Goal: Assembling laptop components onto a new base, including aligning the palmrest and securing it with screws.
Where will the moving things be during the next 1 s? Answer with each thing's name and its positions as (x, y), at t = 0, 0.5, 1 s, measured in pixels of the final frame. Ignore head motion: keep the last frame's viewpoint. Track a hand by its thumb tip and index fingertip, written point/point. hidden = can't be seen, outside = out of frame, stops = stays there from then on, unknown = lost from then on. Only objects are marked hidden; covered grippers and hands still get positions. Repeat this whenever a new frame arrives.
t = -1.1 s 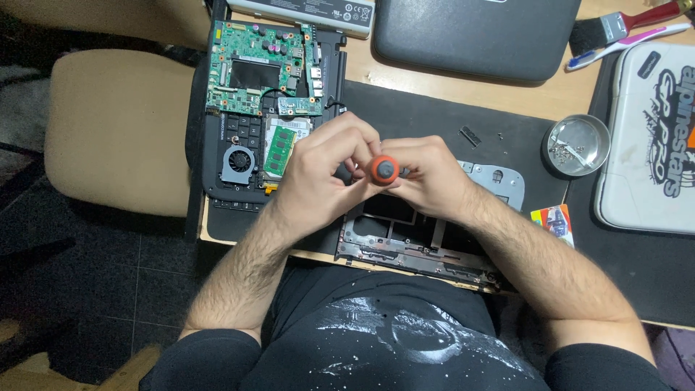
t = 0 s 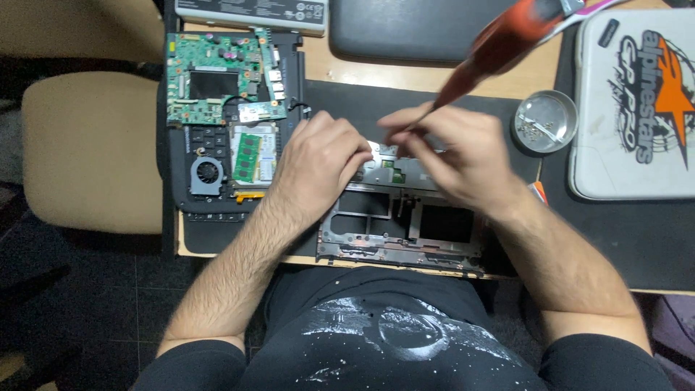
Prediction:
orange-handled screwdriver: (481, 63) (549, 194) (552, 206)
left hand: (366, 154)/(365, 152) (365, 133)/(366, 117) (377, 194)/(385, 174)
right hand: (400, 132)/(382, 124) (574, 245)/(574, 228) (588, 244)/(595, 246)

